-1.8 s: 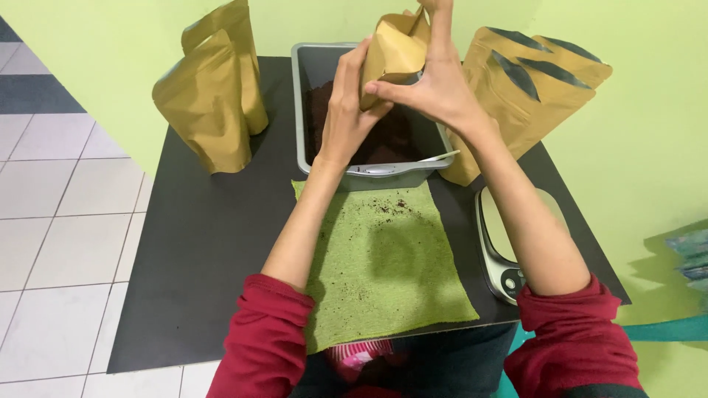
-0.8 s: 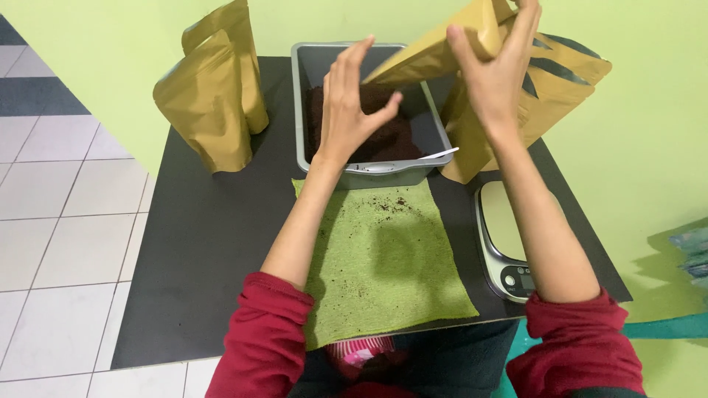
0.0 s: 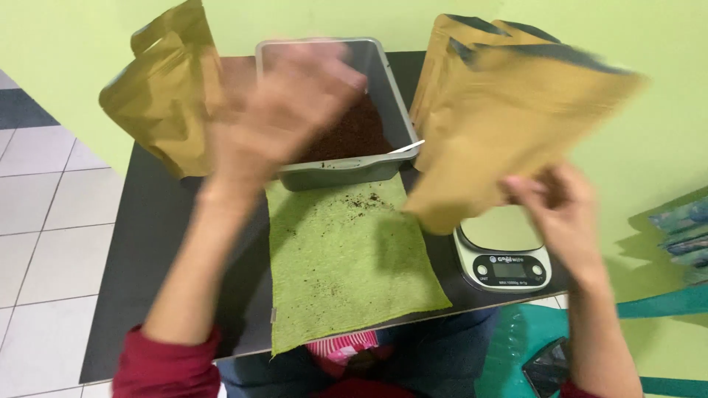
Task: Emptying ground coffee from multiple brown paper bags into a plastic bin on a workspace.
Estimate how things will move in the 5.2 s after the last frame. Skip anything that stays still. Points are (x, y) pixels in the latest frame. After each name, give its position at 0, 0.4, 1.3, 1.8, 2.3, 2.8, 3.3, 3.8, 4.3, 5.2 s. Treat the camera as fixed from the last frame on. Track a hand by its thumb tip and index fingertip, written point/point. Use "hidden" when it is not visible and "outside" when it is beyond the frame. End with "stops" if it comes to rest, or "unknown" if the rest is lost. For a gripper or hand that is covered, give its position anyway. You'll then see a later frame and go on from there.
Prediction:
brown paper pouch: (514, 133) (589, 109) (554, 98) stops
brown paper pouch: (160, 111) (160, 111) (390, 202) (384, 243) (419, 254) (421, 256) (431, 245) (411, 249) (411, 259) (387, 89)
left hand: (314, 71)/(324, 71) (138, 83)/(92, 61) (355, 170)/(371, 166) (401, 229)/(348, 236) (406, 249)/(373, 263) (392, 268)/(366, 293) (390, 256)/(364, 270) (372, 233)/(347, 245) (401, 240)/(412, 176) (417, 109)/(360, 56)
right hand: (511, 182)/(530, 183) (583, 144)/(588, 146) (546, 198)/(523, 171) (415, 228)/(415, 215) (429, 253)/(416, 267) (441, 262)/(424, 273) (433, 250)/(414, 256) (412, 272)/(417, 279) (482, 233)/(478, 236) (461, 147)/(431, 124)

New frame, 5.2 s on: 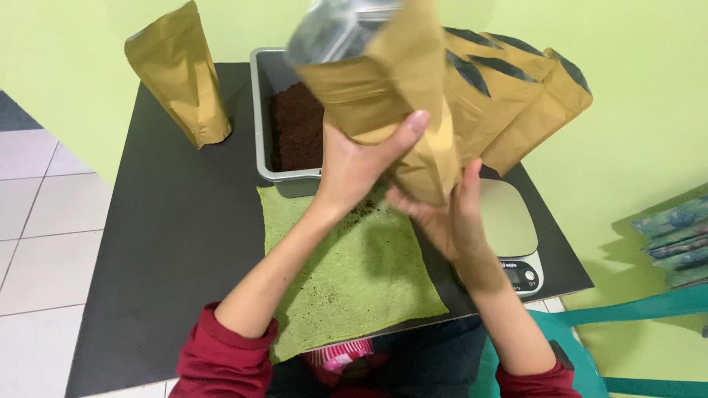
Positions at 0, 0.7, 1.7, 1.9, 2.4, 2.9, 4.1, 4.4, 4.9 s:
brown paper pouch: (387, 99) (357, 43) (343, 30) (344, 17) (372, 33) (382, 38) (391, 25) (365, 99) (351, 50)
left hand: (420, 120)/(362, 67) (372, 80)/(332, 12) (354, 56)/(339, 0) (348, 59)/outside (277, 57)/(274, 40) (279, 61)/(281, 46) (289, 56)/(275, 42) (318, 70)/(356, 91) (370, 69)/outside
right hand: (460, 157)/(429, 133) (355, 29)/outside (344, 21)/outside outside outside outside (376, 37)/outside (409, 128)/(402, 109) (409, 40)/(426, 10)

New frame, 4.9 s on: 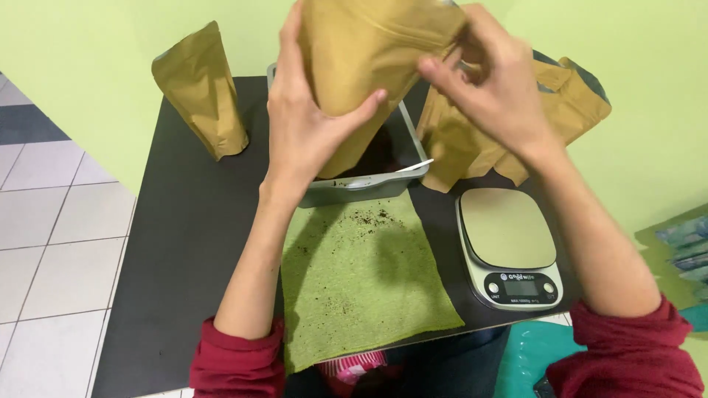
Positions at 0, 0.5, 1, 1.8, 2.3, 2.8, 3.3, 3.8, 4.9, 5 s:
brown paper pouch: (365, 72) (398, 58) (413, 52) (426, 52) stops
brown paper pouch: (204, 92) (204, 92) (210, 93) (373, 169) (394, 222) (396, 225) (391, 224) (390, 231) (430, 222) (425, 229)
left hand: (384, 89)/(293, 6) (147, 60)/(76, 28) (181, 86)/(181, 85) (323, 137)/(335, 140) (411, 187)/(403, 157) (423, 208)/(417, 208) (422, 209)/(416, 204) (420, 207)/(418, 211) (409, 223)/(392, 230) (405, 216)/(389, 224)

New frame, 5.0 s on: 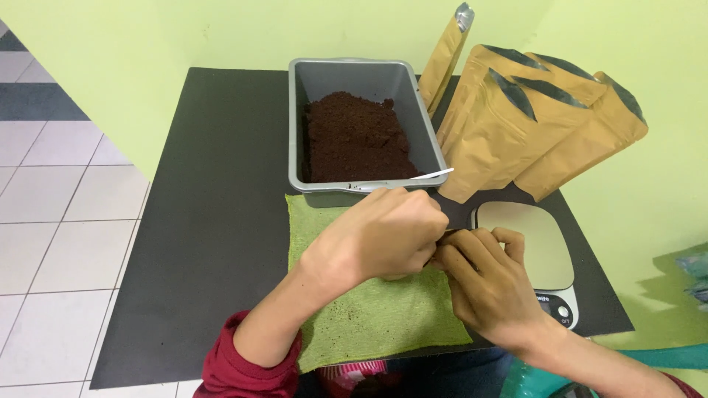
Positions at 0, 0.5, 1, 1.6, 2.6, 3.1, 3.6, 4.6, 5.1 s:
brown paper pouch: (437, 249) (432, 273) (456, 218) (412, 100) (401, 56) (391, 71) stops
left hand: (417, 234)/(399, 241) (438, 186)/(439, 205) (391, 285)/(487, 241) (456, 118)/(406, 57) (407, 82)/(384, 13) (410, 82)/(389, 18) (331, 78)/(324, 55) (403, 143)/(367, 61) (380, 121)/(373, 88)
right hand: (456, 253)/(442, 266) (480, 238)/(479, 263) (553, 153)/(545, 183) (489, 136)/(468, 111) (406, 28)/(422, 5) (406, 28)/(404, 25) unknown

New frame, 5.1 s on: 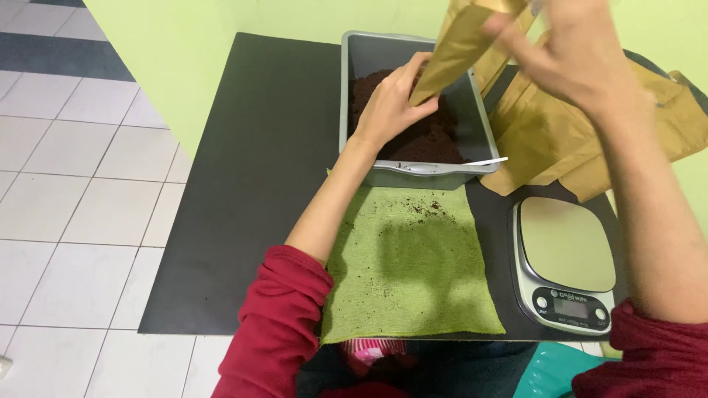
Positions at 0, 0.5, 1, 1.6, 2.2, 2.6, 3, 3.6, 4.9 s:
brown paper pouch: (465, 46) (470, 51) (497, 54) (521, 72) (502, 62) (505, 78) (522, 84) (527, 88) (538, 80)
left hand: (438, 98)/(436, 62) (445, 100)/(439, 63) (443, 103)/(445, 54) (419, 64)/(397, 15) (463, 134)/(444, 35) (446, 116)/(438, 53) (454, 113)/(453, 73) (452, 112)/(448, 43) (464, 124)/(467, 57)

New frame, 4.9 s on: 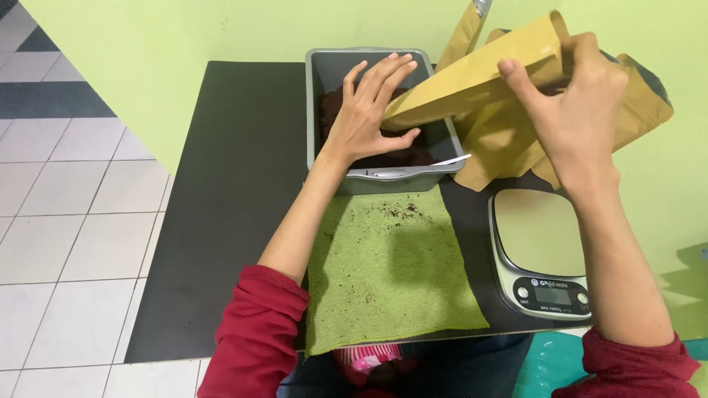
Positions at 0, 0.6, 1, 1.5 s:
brown paper pouch: (481, 80) (491, 95) (490, 97) (501, 49)
left hand: (423, 127)/(414, 65) (416, 129)/(410, 63) (413, 126)/(409, 61) (378, 89)/(333, 23)
right hand: (500, 60)/(563, 76) (518, 54)/(569, 91) (523, 50)/(581, 97) (551, 105)/(620, 52)

